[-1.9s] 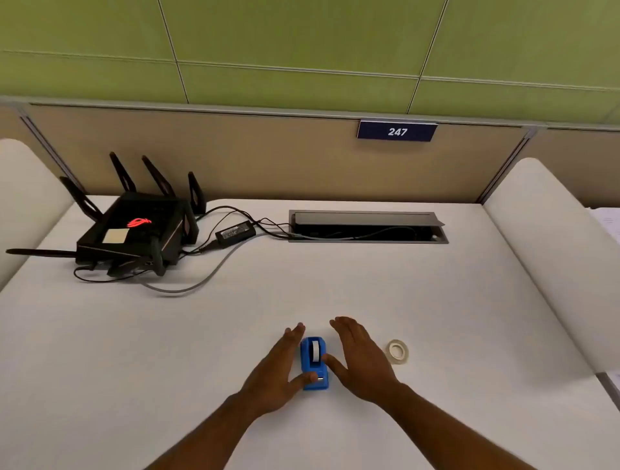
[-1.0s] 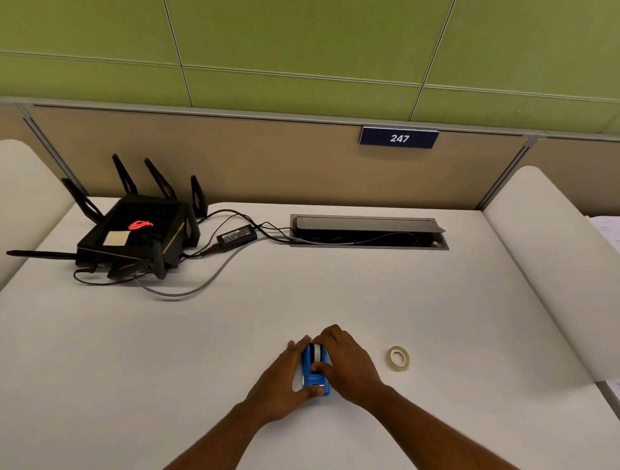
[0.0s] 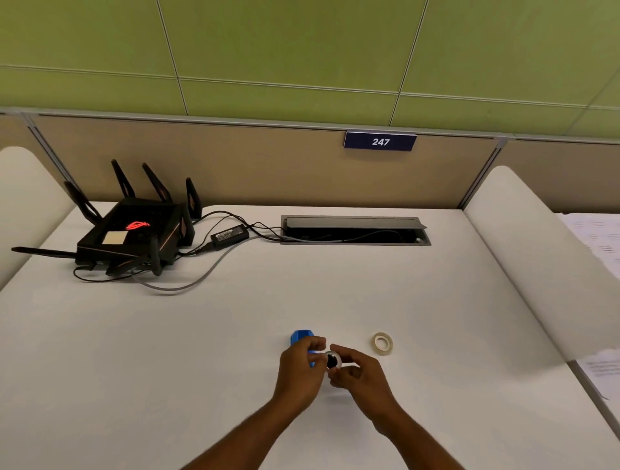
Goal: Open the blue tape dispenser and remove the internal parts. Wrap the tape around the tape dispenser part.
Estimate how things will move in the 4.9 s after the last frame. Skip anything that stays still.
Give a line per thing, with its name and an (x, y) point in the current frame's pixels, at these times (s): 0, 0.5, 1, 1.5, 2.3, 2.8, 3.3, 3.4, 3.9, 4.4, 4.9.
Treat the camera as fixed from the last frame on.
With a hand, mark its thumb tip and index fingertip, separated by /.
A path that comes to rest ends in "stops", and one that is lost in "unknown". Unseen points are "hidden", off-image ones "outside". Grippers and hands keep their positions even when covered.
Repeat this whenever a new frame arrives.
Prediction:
thin white tape ring: (332, 360) (350, 384) (362, 397) (363, 398) (364, 401) (377, 386) (385, 402) stops
small black spindle: (331, 361) (349, 384) (362, 397) (362, 398) (363, 400) (363, 402) (363, 398) (363, 395) (353, 380) (352, 374) (353, 370)
beige tape roll: (382, 343) (382, 343) (382, 343) (382, 343) (382, 343) (382, 343) (382, 343) (382, 343) (382, 343) (382, 347) (365, 361)
left hand: (321, 355)/(324, 340) (338, 379)/(339, 370) (353, 391)/(350, 385) (357, 392)/(353, 387) (356, 394)/(353, 389) (352, 383)/(349, 376) (370, 405)/(366, 388) (369, 401)/(364, 385) (360, 386)/(355, 372) (358, 380)/(353, 367) (355, 372)/(350, 363)
right hand: (332, 372)/(331, 349) (357, 391)/(351, 372) (367, 397)/(364, 385) (366, 398)/(359, 388) (368, 399)/(364, 389) (382, 385)/(382, 379) (391, 398)/(389, 394) (390, 397)/(389, 391) (386, 361)/(391, 337) (384, 358)/(375, 334) (367, 367)/(364, 343)

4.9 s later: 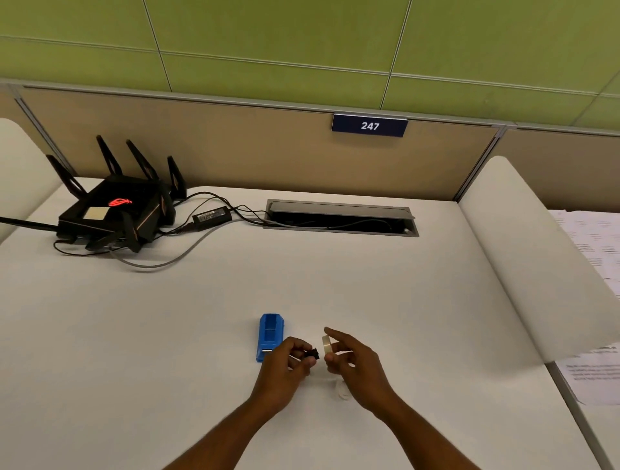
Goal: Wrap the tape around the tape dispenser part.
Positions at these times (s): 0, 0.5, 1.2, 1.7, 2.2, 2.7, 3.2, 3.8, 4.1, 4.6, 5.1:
small black spindle: (312, 355) (298, 355) (268, 350) (265, 345) (271, 350) (274, 351) (274, 350) (274, 348) (275, 346) hidden hidden
beige tape roll: (327, 347) (311, 354) (276, 350) (271, 346) (276, 351) (277, 351) (271, 351) (273, 347) (275, 347) (278, 351) (281, 349)
left hand: (315, 357)/(311, 348) (295, 358)/(296, 347) (266, 353)/(268, 343) (263, 349)/(269, 338) (269, 352)/(275, 340) (273, 352)/(278, 343) (269, 351)/(274, 341) (273, 349)/(275, 333) (276, 347)/(276, 333) stops
right hand: (326, 353)/(326, 329) (310, 363)/(311, 341) (269, 360)/(276, 335) (263, 357)/(272, 330) (269, 362)/(275, 334) (272, 363)/(273, 335) (267, 364)/(279, 339) (278, 353)/(279, 342) (281, 354)/(282, 342) (284, 358)/(282, 352) (282, 357)/(287, 340)

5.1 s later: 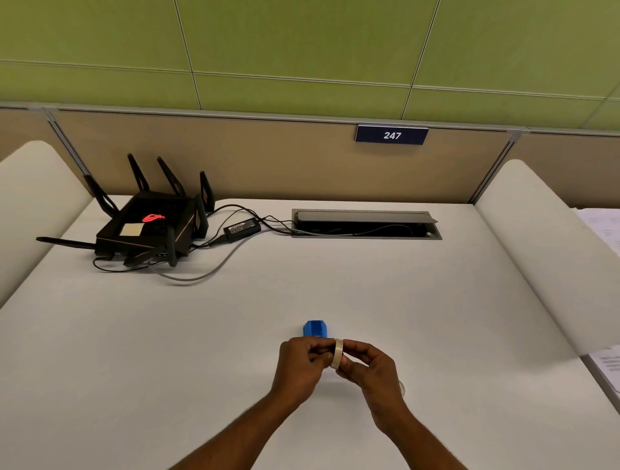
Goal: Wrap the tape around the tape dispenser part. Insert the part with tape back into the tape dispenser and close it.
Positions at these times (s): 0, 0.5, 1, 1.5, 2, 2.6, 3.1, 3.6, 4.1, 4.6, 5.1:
small black spindle: hidden hidden (329, 350) (324, 344) (320, 337) (314, 323) (317, 323) (316, 327) (314, 330) stops
beige tape roll: (337, 354) (335, 353) (326, 351) (327, 345) (323, 336) (317, 323) (319, 324) (317, 327) (315, 330) stops
left hand: (332, 355)/(335, 338) (331, 354)/(332, 337) (327, 352)/(324, 336) (316, 344)/(316, 327) (326, 343)/(319, 319) (319, 330)/(308, 306) (311, 325)/(307, 304) (315, 357)/(305, 319) (313, 354)/(302, 318) (316, 359)/(304, 320) (319, 357)/(303, 320)
right hand: (339, 361)/(341, 345) (338, 359)/(337, 343) (331, 366)/(336, 336) (325, 355)/(329, 329) (321, 350)/(322, 321) (312, 340)/(312, 308) (316, 337)/(314, 310) (314, 338)/(313, 312) (313, 339)/(312, 315) stops

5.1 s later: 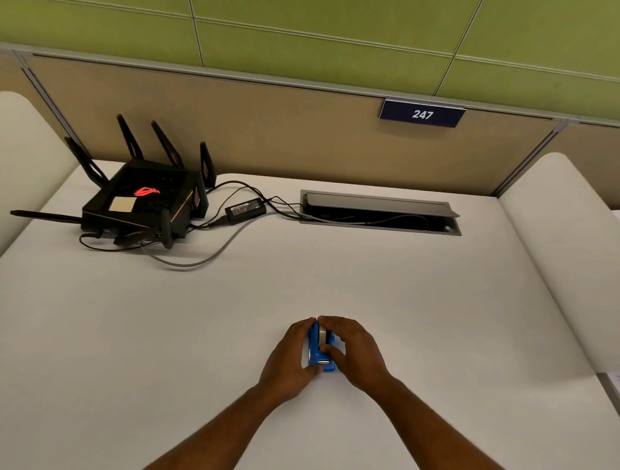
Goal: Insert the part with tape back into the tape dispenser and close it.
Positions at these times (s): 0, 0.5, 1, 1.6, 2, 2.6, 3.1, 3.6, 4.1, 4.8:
right hand: (323, 346)/(322, 319) (326, 341)/(321, 319) (326, 344)/(319, 323) (330, 341)/(321, 321) (329, 342)/(320, 322) (325, 351)/(333, 318) (333, 350)/(331, 355) (329, 333)/(325, 353) (328, 344)/(325, 352) (327, 353)/(328, 362)

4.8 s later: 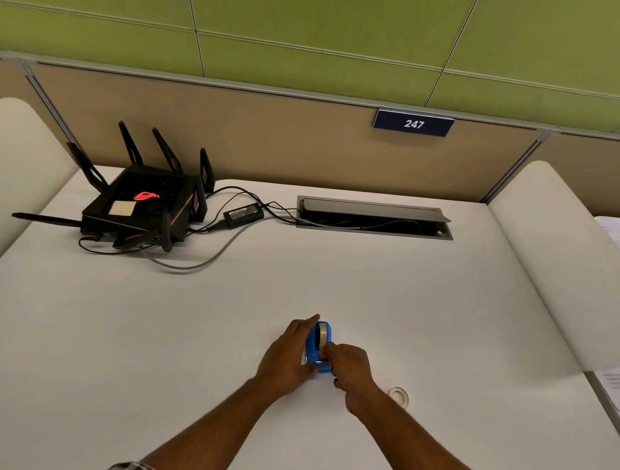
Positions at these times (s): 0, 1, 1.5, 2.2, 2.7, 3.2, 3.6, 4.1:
blue tape dispenser: (319, 347) (319, 347) (319, 347) (319, 347) (319, 347) (320, 345) (324, 318) (324, 308)
small black spindle: (319, 335) (319, 335) (319, 335) (319, 335) (319, 335) (320, 335) (324, 307) (323, 298)
beige tape roll: (323, 335) (324, 335) (324, 335) (324, 335) (324, 335) (324, 335) (327, 307) (327, 299)
left hand: (319, 365)/(315, 315) (321, 364)/(315, 315) (321, 365)/(315, 315) (320, 366)/(307, 319) (296, 361)/(300, 332) (309, 340)/(314, 326) (314, 311)/(319, 299) (317, 303)/(320, 292)
right hand: (324, 353)/(325, 361) (325, 366)/(323, 372) (326, 362)/(323, 371) (338, 370)/(339, 379) (342, 356)/(338, 348) (339, 352)/(328, 333) (339, 324)/(329, 309) (338, 314)/(327, 298)

